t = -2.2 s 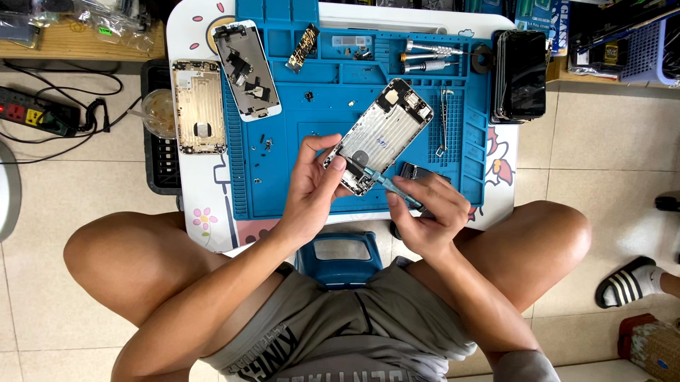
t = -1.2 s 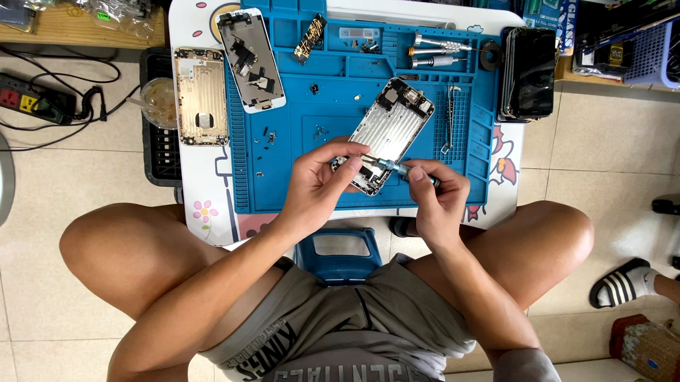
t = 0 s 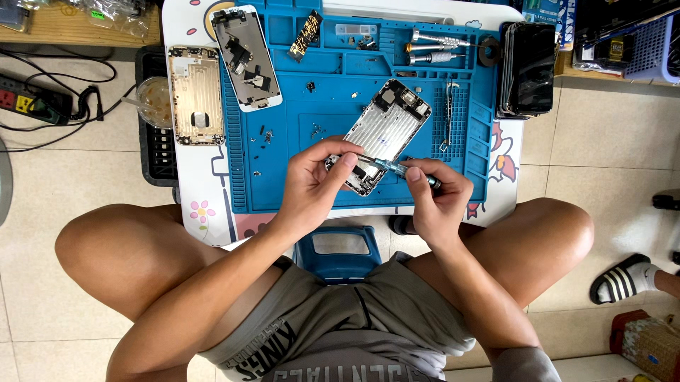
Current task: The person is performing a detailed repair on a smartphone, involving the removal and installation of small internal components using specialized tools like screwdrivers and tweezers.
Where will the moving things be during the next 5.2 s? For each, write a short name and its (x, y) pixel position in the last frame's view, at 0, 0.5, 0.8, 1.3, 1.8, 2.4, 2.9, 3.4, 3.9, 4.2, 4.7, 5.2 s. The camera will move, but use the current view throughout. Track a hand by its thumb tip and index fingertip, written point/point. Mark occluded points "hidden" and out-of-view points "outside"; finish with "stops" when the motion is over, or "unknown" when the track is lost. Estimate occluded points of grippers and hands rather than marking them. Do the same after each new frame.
silver phone rear housing: (380, 137) (379, 138) (381, 138) (381, 139) (379, 139) (376, 136) (375, 123) (380, 123) stops
light blue precision screwdriver: (404, 171) (404, 172) (405, 172) (405, 172) (406, 173) (402, 170) (408, 160) (394, 175) (391, 175) (391, 176) (390, 176) (385, 174)
left hand: (352, 158)/(361, 149) (353, 159)/(363, 151) (354, 158)/(365, 152) (356, 157)/(366, 152) (356, 156)/(368, 152) (353, 157)/(363, 149) (355, 160)/(342, 112) (360, 171)/(345, 113) (358, 172)/(341, 117) (357, 173)/(340, 117) (357, 174)/(340, 118) (361, 175)/(347, 124)
right hand: (412, 163)/(402, 165) (413, 163)/(401, 166) (412, 165)/(402, 166) (413, 164)/(403, 167) (412, 165)/(403, 168) (407, 169)/(402, 163) (411, 168)/(418, 157) (393, 178)/(396, 168) (390, 178)/(393, 168) (390, 179)/(393, 169) (389, 177)/(390, 168) (404, 174)/(388, 173)

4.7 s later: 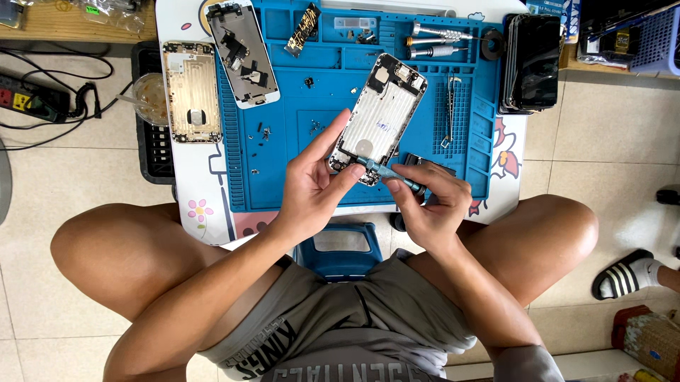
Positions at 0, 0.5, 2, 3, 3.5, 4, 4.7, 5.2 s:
silver phone rear housing: (378, 119) (381, 121) (384, 125) (391, 127) stops
left hand: (356, 171)/(339, 114) (360, 173)/(345, 120) (364, 175)/(351, 122) (367, 175)/(355, 122) (367, 178)/(354, 126) (373, 175)/(362, 122) stops
right hand: (389, 175)/(390, 165) (404, 171)/(388, 170) (393, 171)/(386, 182) (399, 170)/(385, 183) (398, 168)/(384, 185) (406, 170)/(392, 193) (393, 178)/(393, 186) (388, 187)/(394, 185)

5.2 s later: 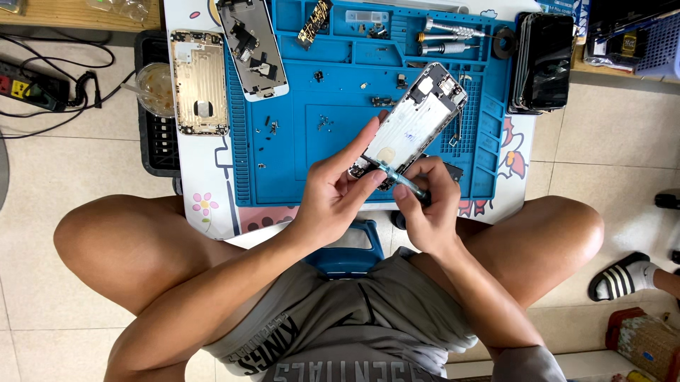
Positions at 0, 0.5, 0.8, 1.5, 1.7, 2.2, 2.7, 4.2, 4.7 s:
right hand: (398, 184)/(403, 182) (403, 171)/(397, 186) (409, 163)/(395, 197) (408, 161)/(396, 189) (418, 161)/(395, 194) (418, 162)/(397, 191) (411, 160)/(392, 194) (404, 167)/(396, 184) (403, 164)/(396, 184)

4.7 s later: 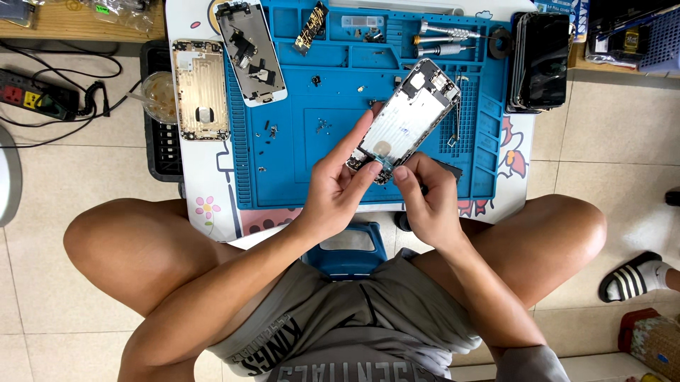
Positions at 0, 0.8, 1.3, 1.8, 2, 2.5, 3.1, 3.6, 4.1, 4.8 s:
silver phone rear housing: (404, 121) (404, 124) (409, 121) (388, 167) (391, 180) (385, 174) (380, 177) (386, 197) (384, 167) (377, 174)
light blue precision screwdriver: (392, 170) (392, 173) (400, 173) (527, 129) (468, 157) (440, 155) (441, 165) (437, 182) (424, 188) (407, 189)
left hand: (377, 165)/(368, 110) (379, 171)/(368, 123) (381, 167)/(372, 117) (350, 153)/(346, 119) (355, 163)/(356, 137) (386, 207)/(376, 127) (390, 217)/(373, 144) (391, 190)/(380, 187) (384, 204)/(379, 213) (367, 184)/(372, 155)
right hand: (400, 165)/(394, 185) (400, 168)/(395, 193) (412, 159)/(401, 196) (509, 141)/(497, 130) (439, 167)/(429, 152) (421, 165)/(416, 179) (440, 170)/(442, 162) (435, 189)/(444, 180) (436, 198)/(429, 187) (405, 193)/(406, 183)

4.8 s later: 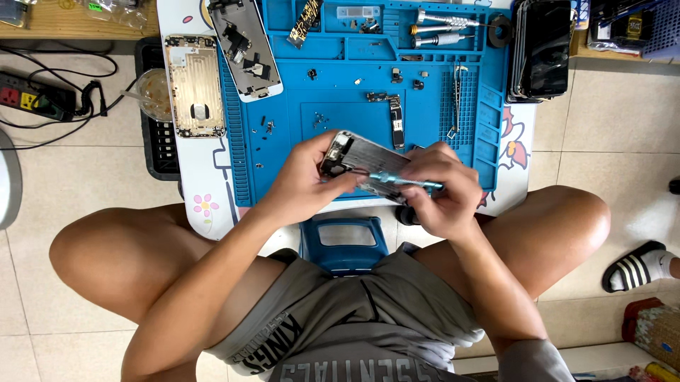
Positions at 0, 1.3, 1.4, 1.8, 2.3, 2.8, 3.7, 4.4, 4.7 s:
silver phone rear housing: (374, 168) (339, 152) (341, 155) (344, 152) (342, 153) (342, 153) (343, 151) stops
light blue precision screwdriver: (404, 181) (393, 139) (394, 140) (381, 144) (377, 144) (376, 144) (372, 148) (356, 147) (352, 149)
left hand: (364, 177)/(368, 148) (336, 159)/(348, 147) (338, 162)/(351, 150) (332, 158)/(354, 136) (327, 157)/(354, 133) stops
right hand: (402, 186)/(403, 176) (384, 150)/(396, 128) (386, 148)/(409, 126) (369, 150)/(395, 133) (366, 151)/(390, 133) (366, 149)/(390, 133) (363, 153)/(379, 140) (364, 143)/(354, 135) (359, 148)/(348, 141)

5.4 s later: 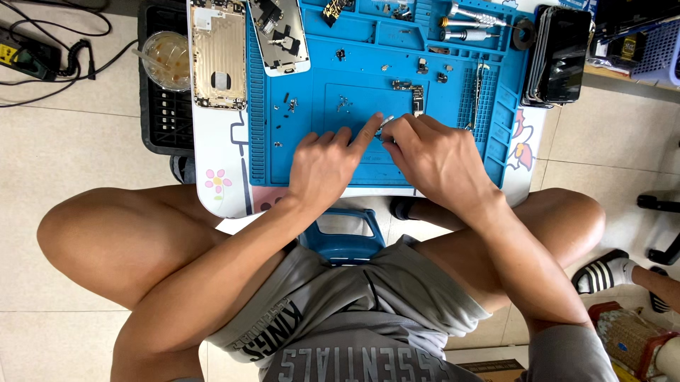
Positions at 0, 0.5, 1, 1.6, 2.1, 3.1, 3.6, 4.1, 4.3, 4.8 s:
right hand: (390, 136)/(392, 136) (393, 126)/(396, 136) (387, 119)/(399, 138) (387, 123)/(394, 128) (390, 125)/(399, 129) (391, 123)/(398, 133) (396, 120)/(400, 129) (395, 117)/(397, 125) (396, 117)/(393, 121) (393, 112)/(396, 116)

